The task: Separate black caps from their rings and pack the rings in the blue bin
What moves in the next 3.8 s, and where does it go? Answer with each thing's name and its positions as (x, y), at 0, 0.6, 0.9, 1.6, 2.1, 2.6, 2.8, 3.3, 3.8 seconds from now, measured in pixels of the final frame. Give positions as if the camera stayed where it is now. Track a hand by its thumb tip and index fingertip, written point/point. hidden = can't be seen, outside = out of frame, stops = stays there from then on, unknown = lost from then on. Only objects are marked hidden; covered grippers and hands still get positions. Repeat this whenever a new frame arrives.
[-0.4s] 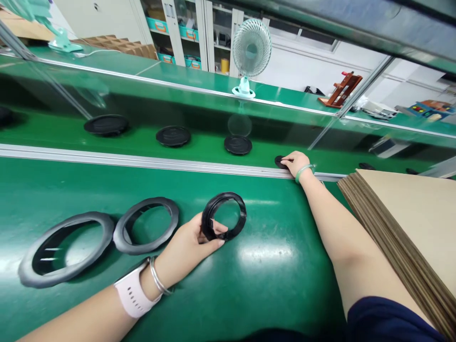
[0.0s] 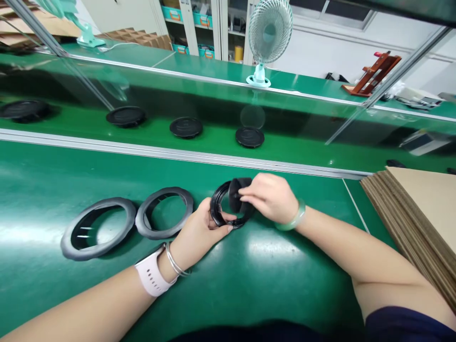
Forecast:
round black cap: (239, 195) (234, 207) (233, 205) (234, 207) (232, 207) (231, 203) (231, 205) (232, 210) (230, 212)
left hand: (236, 225)/(225, 207) (233, 226)/(223, 205) (234, 226)/(224, 206) (234, 227)/(226, 210) (232, 228)/(224, 209) (234, 222)/(222, 204) (238, 228)/(222, 200) (230, 211)/(226, 197) (229, 211)/(224, 200)
right hand: (242, 195)/(240, 195) (237, 212)/(233, 211) (240, 209)/(233, 209) (236, 210)/(235, 213) (236, 208)/(229, 204) (239, 190)/(236, 178) (239, 190)/(237, 187) (236, 194)/(242, 193) (225, 215)/(230, 196)

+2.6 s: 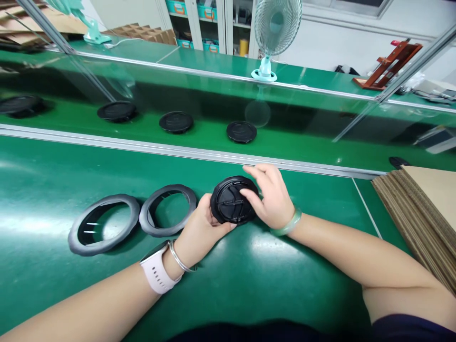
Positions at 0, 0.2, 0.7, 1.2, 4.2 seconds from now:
round black cap: (234, 201) (235, 204) (235, 209) (233, 211) hidden
left hand: (238, 222)/(225, 202) (241, 228)/(225, 198) (234, 209)/(229, 195) (233, 209)/(228, 199) outside
right hand: (243, 189)/(240, 175) (242, 188)/(240, 185) (240, 193)/(246, 191) (229, 214)/(234, 194) (272, 167)/(268, 163)

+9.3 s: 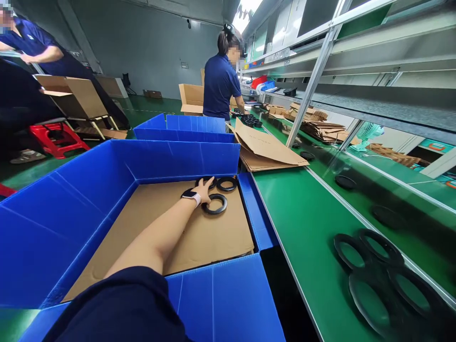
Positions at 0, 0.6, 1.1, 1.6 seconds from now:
bunch of black rings: (212, 193) (239, 207) (274, 227) (363, 308)

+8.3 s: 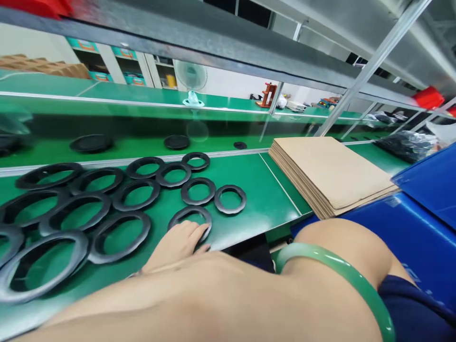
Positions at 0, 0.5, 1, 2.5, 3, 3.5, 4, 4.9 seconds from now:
black plastic ring: (190, 226) (190, 210) (201, 218) (204, 195) (203, 196) (203, 194) (203, 196) (206, 198)
round black cap: (240, 145) (240, 145) (236, 146) (204, 194) (204, 194) (203, 193) (203, 195) (206, 201)
left hand: (204, 242)/(207, 225) (182, 193)/(189, 199) (185, 213)/(191, 207) (209, 209)/(198, 196) (208, 210)/(196, 200) (207, 208)/(196, 199) (208, 210)/(195, 199) (204, 203)/(196, 195)

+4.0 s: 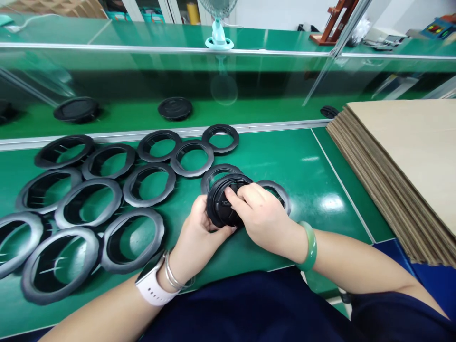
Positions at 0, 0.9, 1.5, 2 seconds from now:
black plastic ring: (230, 200) (235, 207) (244, 191) (289, 144)
round black cap: (231, 202) (234, 210) (245, 193) (289, 144)
left hand: (237, 224)/(219, 203) (231, 217)/(221, 198) (216, 211)/(214, 192) (227, 221)/(229, 201)
right hand: (241, 206)/(226, 190) (241, 193)/(245, 191) (250, 187)/(256, 169) (307, 138)/(296, 134)

